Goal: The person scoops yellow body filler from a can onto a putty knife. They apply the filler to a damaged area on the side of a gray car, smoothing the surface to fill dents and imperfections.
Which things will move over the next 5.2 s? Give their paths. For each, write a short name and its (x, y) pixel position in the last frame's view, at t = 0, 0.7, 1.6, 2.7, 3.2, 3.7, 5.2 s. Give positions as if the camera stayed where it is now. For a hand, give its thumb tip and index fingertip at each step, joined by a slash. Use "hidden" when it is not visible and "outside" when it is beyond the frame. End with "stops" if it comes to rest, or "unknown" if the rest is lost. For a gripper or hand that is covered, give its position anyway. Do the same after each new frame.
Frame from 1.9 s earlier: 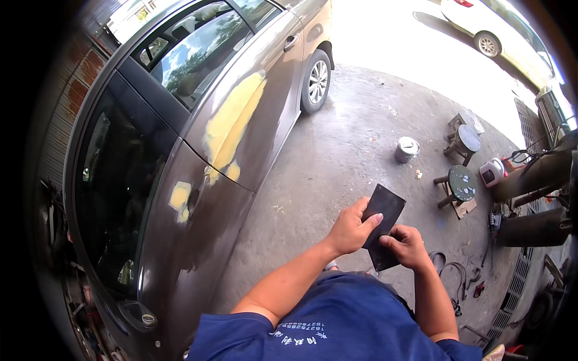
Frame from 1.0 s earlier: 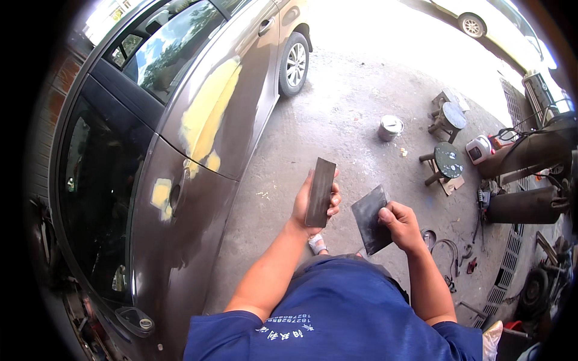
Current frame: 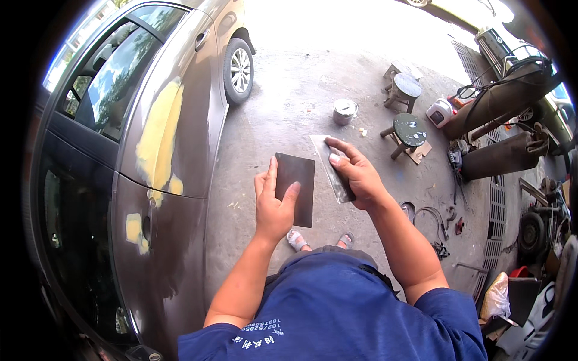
dark rectangular putty scraper: (294, 190) (275, 188) (314, 184) (326, 191) (293, 140) (335, 108) (280, 74)
shiny gray steel putty scraper: (333, 169) (314, 194) (335, 230) (342, 162) (344, 129) (362, 109) (329, 70)
left hand: (296, 185)/(273, 159) (257, 181)/(289, 170) (305, 183)/(312, 168) (330, 167)/(324, 180) (291, 114)/(294, 130) (344, 95)/(344, 99) (278, 70)/(272, 66)
right hand: (332, 160)/(326, 144) (312, 202)/(320, 173) (333, 210)/(333, 214) (345, 167)/(351, 169) (349, 130)/(350, 120) (359, 105)/(359, 105) (326, 69)/(322, 68)

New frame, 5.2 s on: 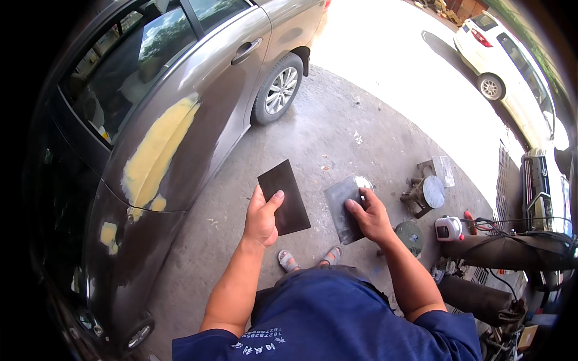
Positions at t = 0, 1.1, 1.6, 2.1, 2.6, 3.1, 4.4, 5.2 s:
dark rectangular putty scraper: (284, 198) (291, 198) (317, 212) (304, 201) (321, 209) (334, 231) (363, 178) (375, 158)
shiny gray steel putty scraper: (346, 209) (318, 256) (341, 222) (339, 241) (338, 257) (369, 200) (400, 206) (392, 178)
left hand: (283, 193)/(282, 177) (282, 193)/(275, 168) (311, 205)/(318, 182) (300, 194)/(300, 185) (324, 204)/(316, 192) (337, 213)/(339, 217) (356, 159)/(375, 156) (367, 152)/(373, 131)
right hand: (343, 210)/(342, 198) (323, 246)/(317, 229) (347, 210)/(338, 195) (340, 232)/(331, 218) (330, 236)/(334, 235) (373, 206)/(368, 203) (406, 200)/(403, 184) (395, 174)/(388, 159)

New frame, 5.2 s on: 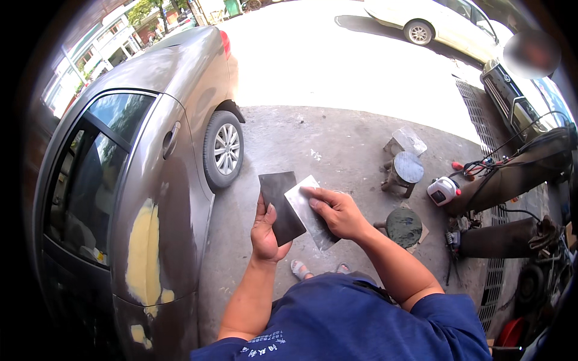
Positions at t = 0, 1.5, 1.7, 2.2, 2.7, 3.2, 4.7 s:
dark rectangular putty scraper: (282, 208) (283, 239) (276, 228) (286, 224) (308, 224) (291, 216) (323, 217)
shiny gray steel putty scraper: (312, 213) (309, 209) (309, 232) (327, 213) (341, 198) (328, 249) (344, 242)
left hand: (270, 207)/(269, 182) (262, 229)/(279, 208) (262, 226)/(277, 206) (281, 221)/(283, 207) (304, 223)/(311, 204) (292, 216)/(299, 195) (324, 219)/(326, 202)
right hand: (311, 209)/(301, 197) (310, 210)/(298, 193) (309, 226)/(297, 211) (323, 221)/(313, 201) (342, 195)/(343, 181) (330, 245)/(319, 232) (334, 230)/(341, 226)

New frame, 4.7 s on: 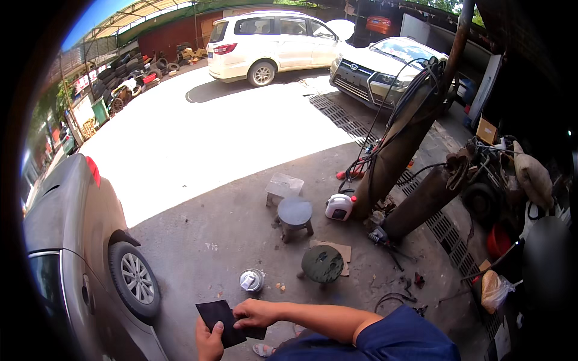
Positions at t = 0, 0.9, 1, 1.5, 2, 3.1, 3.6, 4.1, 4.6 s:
dark rectangular putty scraper: (220, 323) (227, 331) (214, 328) (238, 326) (235, 314) (244, 316) (238, 316) (233, 318) (224, 313)
shiny gray steel putty scraper: (254, 331) (240, 329) (235, 321) (242, 316) (229, 304) (241, 307) (237, 308) (232, 308) (238, 310)
small white hardener tube: (250, 281) (250, 281) (250, 281) (250, 281) (248, 282) hidden hidden hidden (277, 293)
left hand: (222, 325)/(215, 310) (216, 323)/(222, 327) (208, 321)/(217, 323) (230, 322)/(234, 321) (230, 311)/(232, 313) (242, 316)/(241, 313) (235, 314)/(236, 314) (229, 314)/(230, 313) (220, 311)/(218, 309)
right hand: (237, 327)/(243, 319) (231, 321)/(236, 321) (234, 320)/(240, 321) (247, 303)/(250, 306) (247, 282)/(249, 276) (237, 308)/(236, 305) (240, 299)/(242, 299) (245, 301)/(243, 300) (239, 311)/(231, 307)

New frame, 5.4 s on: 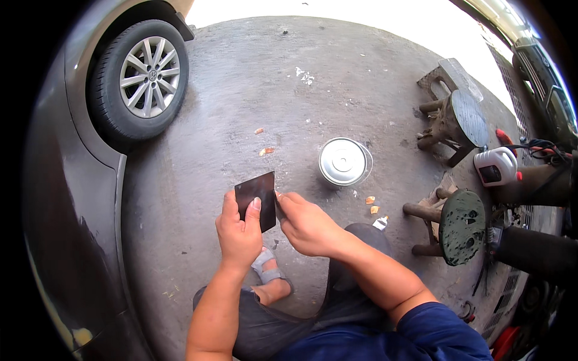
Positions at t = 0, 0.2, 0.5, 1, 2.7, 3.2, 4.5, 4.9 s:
dark rectangular putty scraper: (256, 202) (262, 205) (258, 203) (247, 200) (245, 246) (242, 257) (248, 250) (254, 241)
shiny gray steel putty scraper: (280, 209) (283, 211) (278, 212) (285, 219) (285, 203) (270, 217) (275, 198) (354, 158)
round silver can lid: (342, 162) (342, 162) (342, 162) (342, 162) (342, 162) (343, 161) (388, 195) (388, 195)
left hand: (255, 200)/(249, 192) (260, 204)/(253, 195) (256, 204)/(250, 196) (248, 198)/(242, 191) (259, 200)/(261, 203) (256, 216)/(257, 220) (263, 202)/(248, 192) (256, 195)/(255, 202)
right hand: (286, 222)/(276, 193) (288, 221)/(278, 193) (284, 222)/(275, 195) (289, 216)/(277, 194) (290, 198)/(284, 185) (362, 152)/(364, 143) (343, 209)/(340, 189) (367, 168)/(364, 152)

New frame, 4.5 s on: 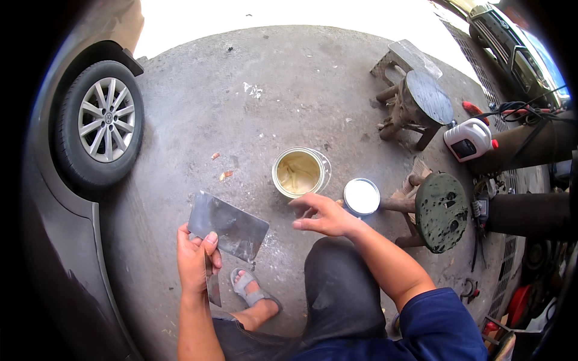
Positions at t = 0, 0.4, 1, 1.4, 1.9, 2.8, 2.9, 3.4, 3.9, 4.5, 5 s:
dark rectangular putty scraper: (212, 282) (218, 271) (286, 242) (287, 241) (286, 242) (263, 236) (263, 231) (260, 212) (262, 219) (252, 235) (263, 231)
shiny gray steel putty scraper: (228, 227) (306, 168) (299, 167) (296, 166) (292, 172) (334, 176) (337, 176) (342, 171) (330, 197) (297, 218) (296, 176)
left hand: (216, 233)/(202, 225) (210, 226)/(212, 233) (279, 218)/(274, 188) (280, 220)/(280, 190) (280, 222)/(279, 190) (265, 206)/(253, 213) (266, 202)/(256, 212) (257, 197)/(259, 198) (249, 225)/(254, 194) (244, 240)/(248, 206) (246, 232)/(248, 200)
right hand: (304, 223)/(298, 203) (321, 175)/(316, 159) (305, 166)/(306, 164) (303, 171)/(299, 167) (299, 175)/(290, 167) (352, 186)/(348, 175) (356, 187)/(353, 176) (379, 187)/(387, 183) (368, 210)/(388, 208) (319, 226)/(306, 233) (321, 187)/(297, 182)

